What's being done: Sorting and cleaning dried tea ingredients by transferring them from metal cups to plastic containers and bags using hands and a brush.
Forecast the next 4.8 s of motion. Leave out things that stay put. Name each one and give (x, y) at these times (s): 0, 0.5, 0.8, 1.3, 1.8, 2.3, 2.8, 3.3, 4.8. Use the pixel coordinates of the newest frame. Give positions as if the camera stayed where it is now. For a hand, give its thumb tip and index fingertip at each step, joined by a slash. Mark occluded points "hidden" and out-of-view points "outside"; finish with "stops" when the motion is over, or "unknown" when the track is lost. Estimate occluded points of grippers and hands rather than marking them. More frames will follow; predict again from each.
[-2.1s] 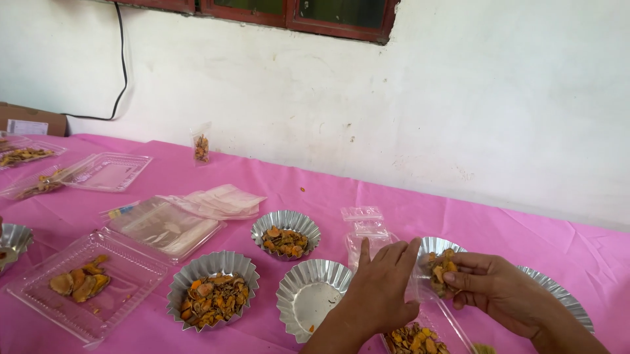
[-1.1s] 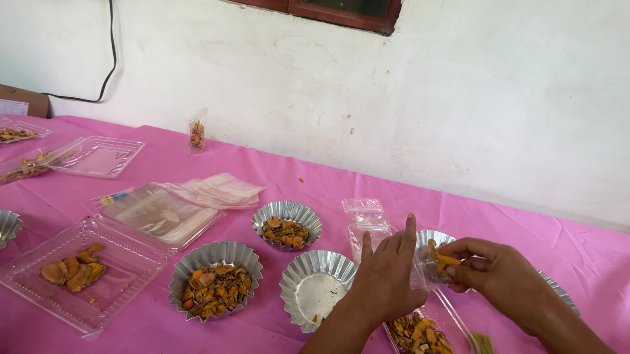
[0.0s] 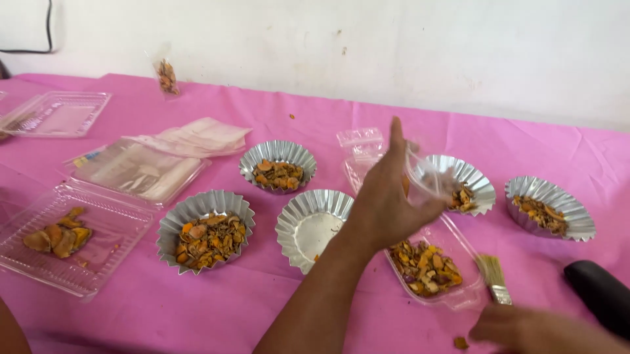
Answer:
small clear zip bag: (421, 179) (444, 199) (451, 202) (438, 201) (458, 174) (455, 201) (477, 214) (469, 214) (459, 237)
left hand: (450, 201)/(392, 118) (469, 232)/(433, 133) (480, 243)/(438, 134) (471, 232)/(431, 132) (471, 243)/(422, 138) (458, 242)/(438, 149) (455, 271)/(467, 184) (473, 286)/(458, 184) (475, 282)/(476, 209)
right hand: (498, 340)/(472, 323) (523, 264)/(510, 254) (491, 196)/(476, 186) (446, 218)/(439, 223) (491, 182)/(481, 184) (480, 236)/(462, 212) (499, 234)/(474, 230) (483, 223)/(455, 233) (478, 259)/(482, 270)

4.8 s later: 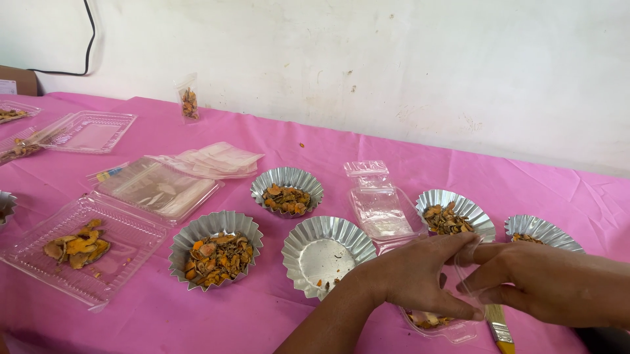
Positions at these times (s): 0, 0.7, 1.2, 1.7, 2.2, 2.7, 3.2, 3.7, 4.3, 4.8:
small clear zip bag: (461, 272) (430, 230) (423, 233) (424, 227) (430, 227) (434, 229) (437, 231) (422, 219) (427, 225) (431, 227)
pinch of dried orange slices: hidden hidden (424, 285) (449, 260) (475, 219) (460, 222) (449, 230) hidden hidden hidden
left hand: (476, 317)/(478, 245) (437, 254)/(435, 188) (428, 260)/(429, 192) (423, 258)/(421, 186) (429, 260)/(424, 189) (436, 258)/(424, 187) (444, 262)/(428, 190) (452, 241)/(427, 177) (446, 246)/(440, 186) (451, 259)/(444, 189)
right hand: (480, 296)/(484, 307) (446, 296)/(426, 274) (424, 295)/(402, 278) (449, 260)/(439, 250) (496, 214)/(484, 203) (469, 229)/(465, 213) (461, 229)/(449, 211) (498, 204)/(487, 187) (485, 236)/(469, 217) (438, 307)/(428, 302)

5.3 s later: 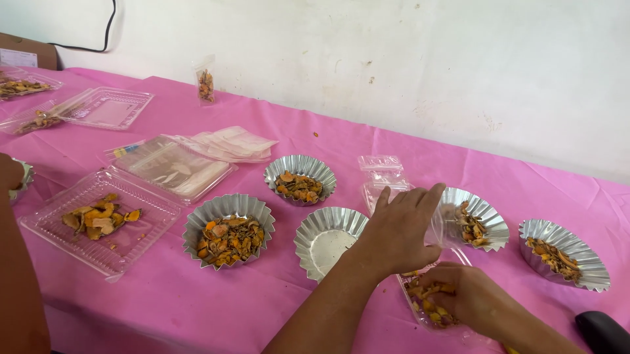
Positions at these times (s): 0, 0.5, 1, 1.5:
pinch of dried orange slices: (433, 289) (468, 249) (471, 222) (450, 237)
left hand: (437, 250)/(442, 188) (431, 243)/(432, 179) (446, 259)/(444, 189) (455, 259)/(444, 185)
right hand: (432, 297)/(417, 285) (470, 256)/(458, 238) (468, 228)/(458, 213) (476, 215)/(466, 206)

